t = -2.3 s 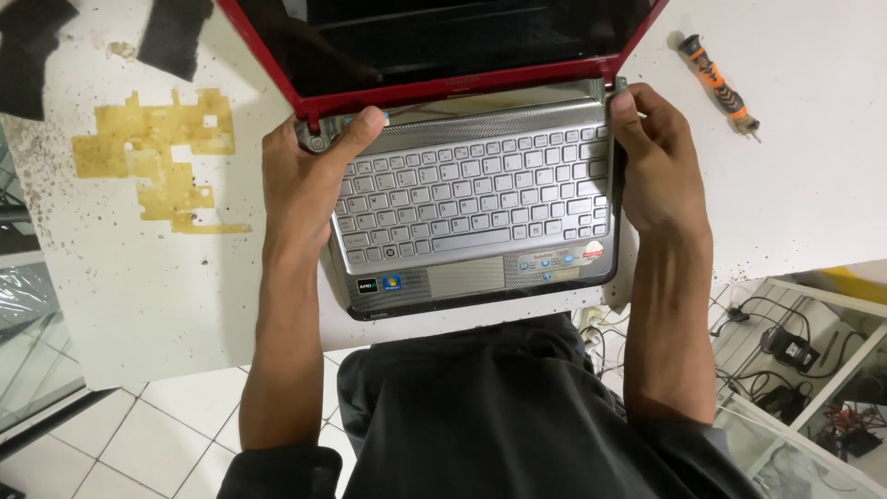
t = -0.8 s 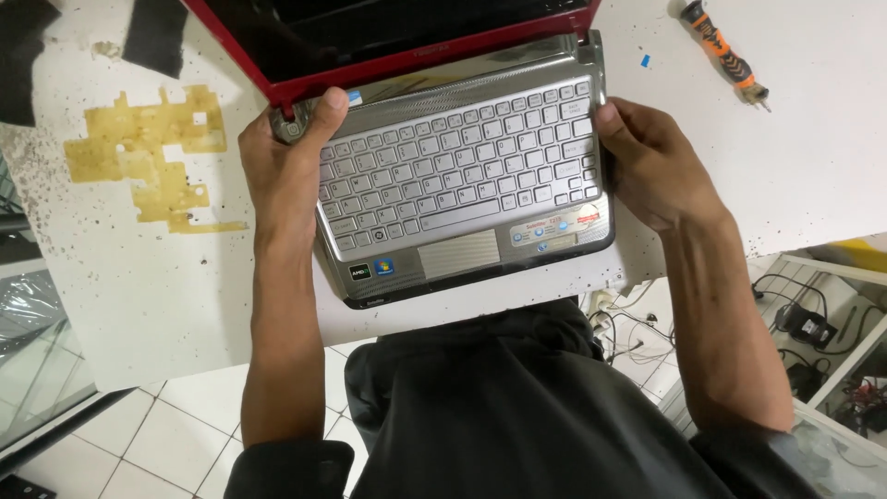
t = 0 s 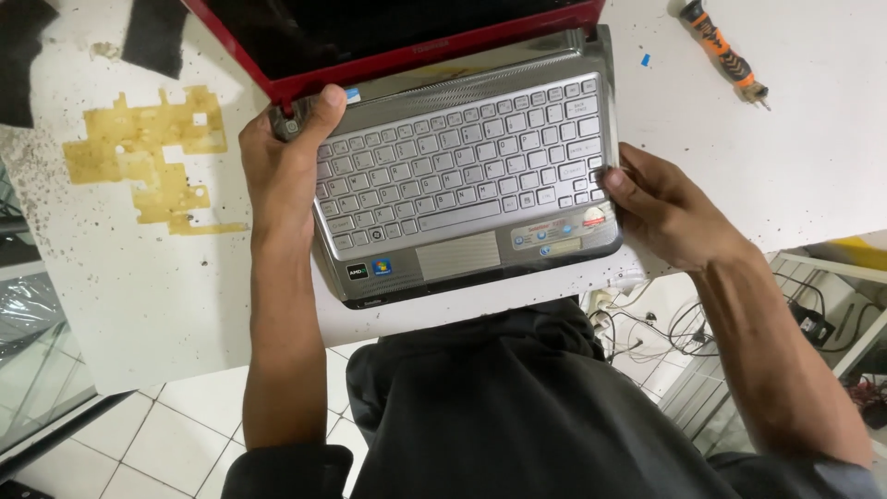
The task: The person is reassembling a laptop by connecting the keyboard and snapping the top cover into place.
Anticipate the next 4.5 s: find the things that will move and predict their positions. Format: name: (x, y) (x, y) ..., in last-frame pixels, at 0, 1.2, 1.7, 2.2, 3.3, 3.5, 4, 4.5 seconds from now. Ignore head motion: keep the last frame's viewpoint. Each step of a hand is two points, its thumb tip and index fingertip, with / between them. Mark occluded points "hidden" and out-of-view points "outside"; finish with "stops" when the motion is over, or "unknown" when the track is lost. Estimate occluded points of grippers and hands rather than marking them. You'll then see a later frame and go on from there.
red Toshiba laptop: (455, 146) (458, 156) (460, 163) (459, 182) (494, 183) (504, 192) (552, 227) (558, 228)
left hand: (341, 89)/(329, 113) (337, 92)/(311, 145) (333, 91)/(302, 151) (301, 183)/(335, 179) (382, 276)/(403, 211) (397, 303)/(418, 228) (483, 396)/(460, 232) (503, 384)/(479, 257)
right hand: (603, 184)/(612, 202) (577, 248)/(572, 227) (553, 260)/(564, 322) (580, 276)/(585, 339) (621, 259)/(578, 267) (637, 260)/(598, 258) (664, 251)/(635, 246) (677, 248)/(657, 250)

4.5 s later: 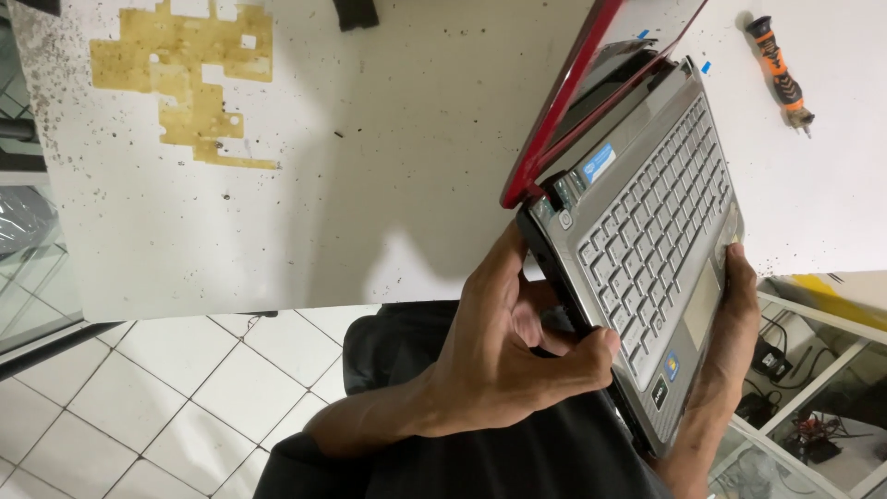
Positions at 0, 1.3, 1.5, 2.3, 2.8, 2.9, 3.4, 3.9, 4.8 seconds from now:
red Toshiba laptop: (638, 208) (607, 172) (593, 161) (603, 148) (674, 193) (672, 195) (693, 220) (711, 186) (669, 210)
left hand: (606, 342)/(592, 211) (529, 219)/(485, 272) (510, 191)/(485, 174) (505, 176)/(481, 173) (515, 213)/(547, 159) (509, 218)/(549, 166) (579, 302)/(619, 306) (507, 307)/(510, 211) (468, 282)/(440, 209)
right hand: (736, 249)/(706, 251) (602, 366)/(564, 387) (557, 346)/(526, 359) (541, 329)/(523, 357) (577, 342)/(573, 401) (587, 346)/(583, 407) (589, 383)/(578, 428) outside (638, 247)/(667, 184)

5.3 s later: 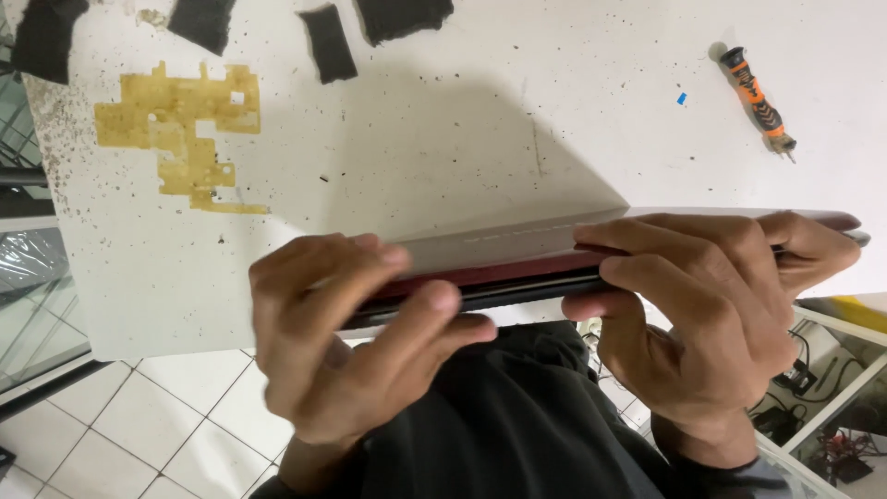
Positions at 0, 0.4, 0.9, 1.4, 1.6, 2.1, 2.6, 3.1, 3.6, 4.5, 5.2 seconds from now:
red Toshiba laptop: (554, 266) (561, 230) (563, 193) (572, 202) (562, 198) (571, 256) (573, 266) (579, 243) (601, 243) (618, 228) (611, 210)
left hand: (494, 326)/(439, 289) (505, 218)/(528, 234) (488, 181)/(542, 186) (480, 183)/(547, 187) (468, 199)/(527, 201) (605, 300)/(537, 271) (508, 290)/(534, 293) (501, 254)/(539, 256) (600, 281)/(569, 258) (636, 254)/(576, 242) (630, 233)/(569, 221)
right hand: (644, 249)/(616, 267) (572, 255)/(601, 231) (581, 188)/(588, 176) (654, 209)/(588, 182) (572, 205)/(592, 176) (592, 244)/(575, 266) (601, 260)/(591, 267) (612, 237)/(609, 228) (714, 270)/(701, 228) (823, 234)/(799, 205) (769, 235)/(729, 212)

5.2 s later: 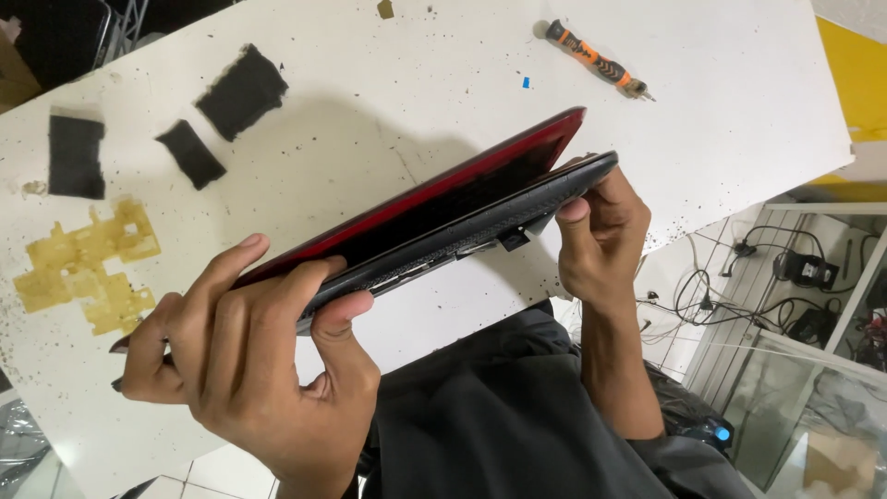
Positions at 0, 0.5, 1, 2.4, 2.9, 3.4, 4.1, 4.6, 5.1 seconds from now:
red Toshiba laptop: (395, 243) (380, 257) (383, 257) (424, 324) (414, 330) (425, 331) (374, 342) (367, 310) (363, 303)
left hand: (341, 285)/(334, 276) (163, 415)/(145, 344) (113, 420)/(216, 401) outside/(204, 460) outside/(232, 474) (356, 452)/(268, 436) (298, 411)/(305, 389) (325, 370)/(323, 338) (308, 341)/(324, 319)
right hand: (570, 205)/(552, 188) (567, 208)/(542, 191) (583, 225)/(534, 176) (615, 244)/(579, 241) (590, 248)/(556, 235) (606, 265)/(574, 234) (426, 368)/(458, 334) (418, 317)/(422, 300) (420, 285)/(409, 295)

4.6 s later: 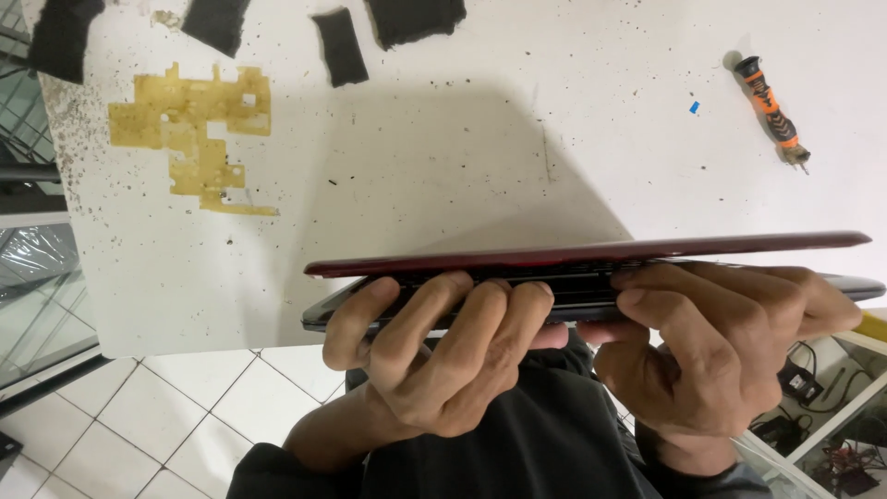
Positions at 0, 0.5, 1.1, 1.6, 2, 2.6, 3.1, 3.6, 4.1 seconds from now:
red Toshiba laptop: (589, 284) (591, 276) (581, 264) (567, 285) (578, 300) (577, 315) (582, 318) (595, 319) (600, 297)
left hand: (563, 333)/(531, 295) (559, 297)/(571, 280) (501, 274)/(560, 277) (488, 299)/(545, 292) (528, 324)/(556, 320) (482, 334)/(544, 331) (547, 370)/(503, 339) (558, 388)/(519, 334) (687, 353)/(667, 305)
right hand: (626, 311)/(638, 294) (635, 278)/(617, 284) (646, 306)/(602, 270) (642, 309)/(593, 280) (645, 332)/(593, 297) (645, 331)/(588, 328) (641, 322)/(666, 317) (676, 325)/(692, 325) (783, 337)/(793, 297)

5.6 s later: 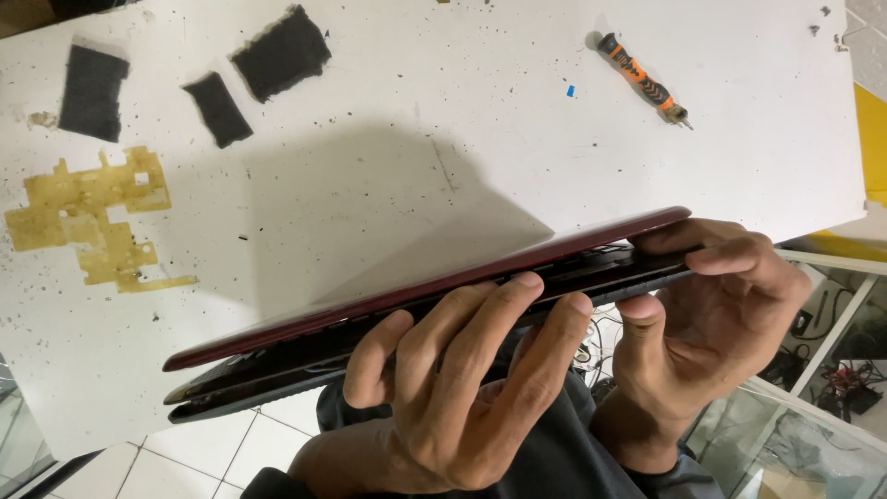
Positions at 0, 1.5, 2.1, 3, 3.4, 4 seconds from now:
red Toshiba laptop: (443, 308) (393, 300) (239, 372) (227, 405) (252, 408) (213, 422)
left hand: (565, 308)/(579, 309) (258, 382)/(156, 375) (177, 439)/(118, 414) (133, 482)/(163, 437) (130, 496)/(177, 461) outside/(115, 492)
right hand: (640, 297)/(712, 267) (594, 260)/(580, 253) (333, 313)/(300, 348) (239, 413)/(270, 386) (323, 401)/(294, 402) (271, 434)/(263, 424)

